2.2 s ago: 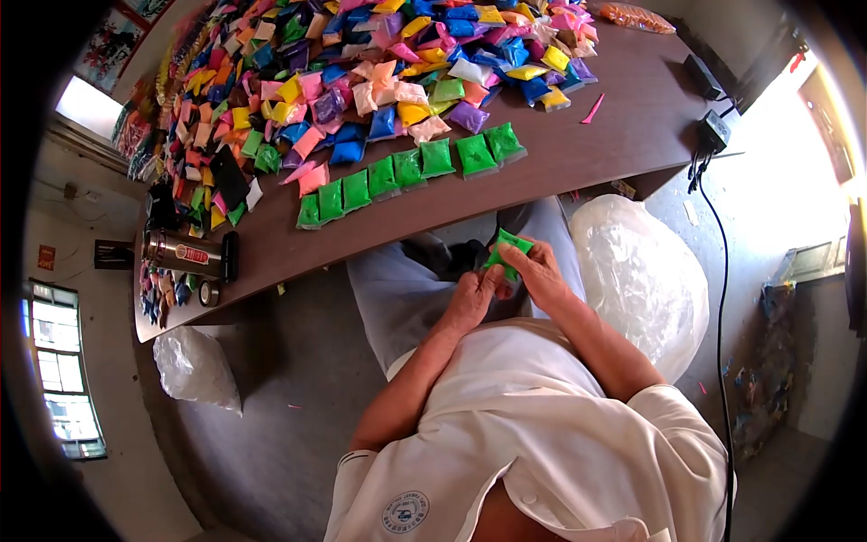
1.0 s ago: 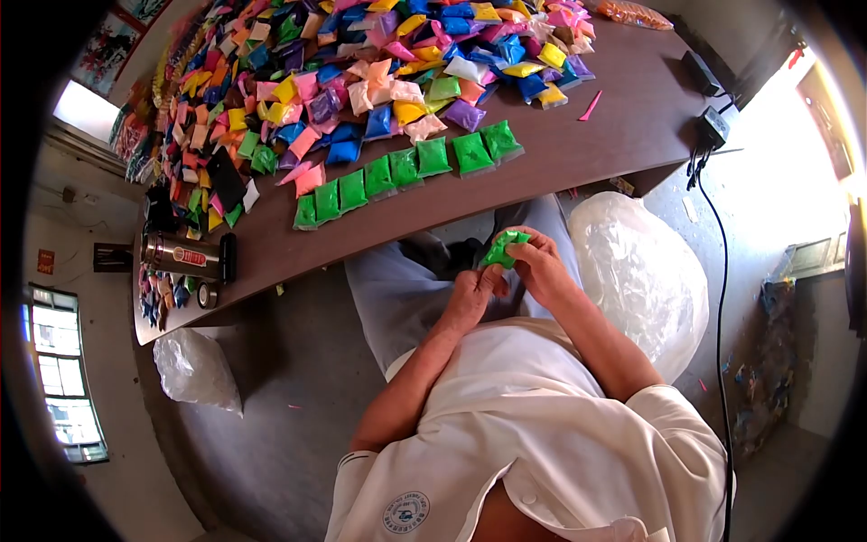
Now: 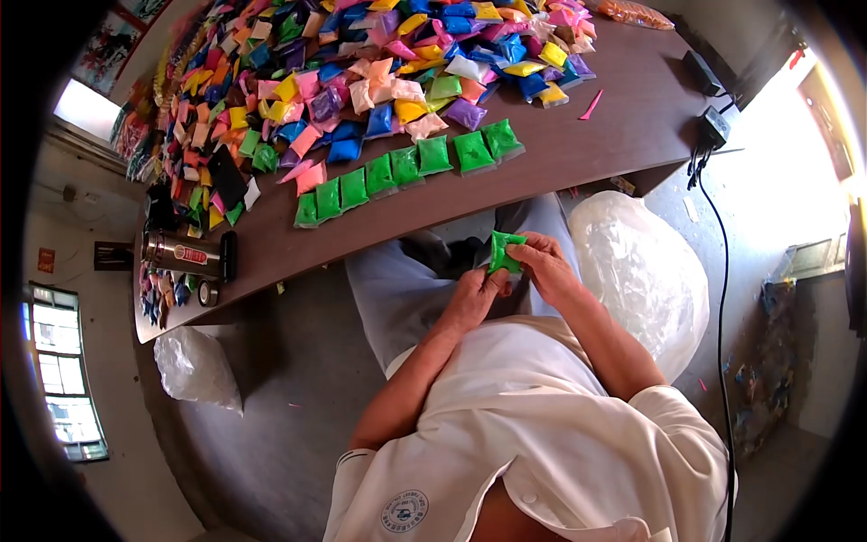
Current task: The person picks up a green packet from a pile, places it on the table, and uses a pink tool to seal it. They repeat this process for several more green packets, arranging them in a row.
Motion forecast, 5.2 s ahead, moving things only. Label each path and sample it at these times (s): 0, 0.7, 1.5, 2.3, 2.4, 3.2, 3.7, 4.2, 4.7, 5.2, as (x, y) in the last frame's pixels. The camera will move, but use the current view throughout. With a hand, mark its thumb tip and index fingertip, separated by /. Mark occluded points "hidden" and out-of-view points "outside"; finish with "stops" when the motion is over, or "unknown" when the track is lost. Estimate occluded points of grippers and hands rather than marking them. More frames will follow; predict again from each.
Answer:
left hand: (505, 267)/(505, 280) (513, 277)/(505, 285) (501, 264)/(503, 286) (490, 258)/(502, 282) (486, 255)/(502, 278) (505, 269)/(506, 294) stops
right hand: (513, 243)/(505, 247) (515, 244)/(509, 248) (509, 246)/(495, 249) (525, 242)/(489, 238) (527, 241)/(489, 237) (514, 245)/(509, 246) (515, 248)/(508, 249) (516, 245)/(507, 247) stops

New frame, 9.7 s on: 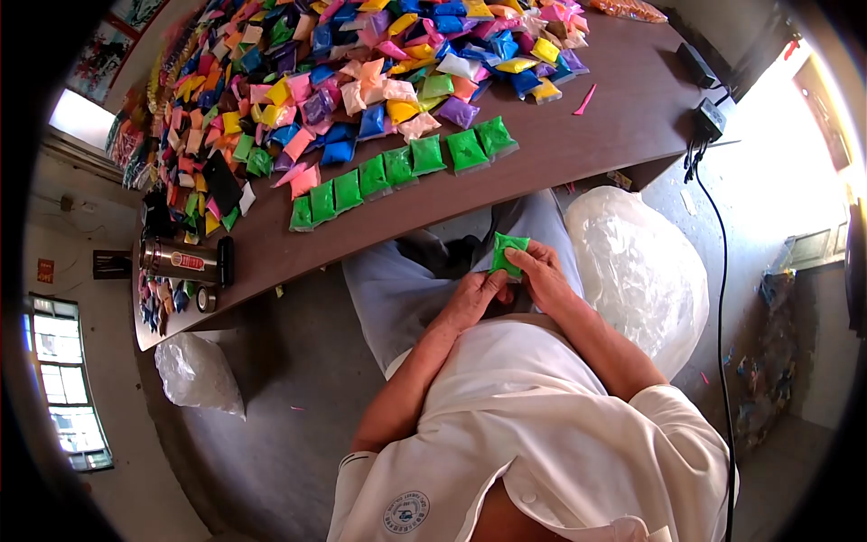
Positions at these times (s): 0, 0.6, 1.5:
green packet: (508, 253) (508, 253) (529, 128)
right hand: (511, 247)/(504, 257) (513, 245)/(507, 253) (525, 117)/(541, 118)

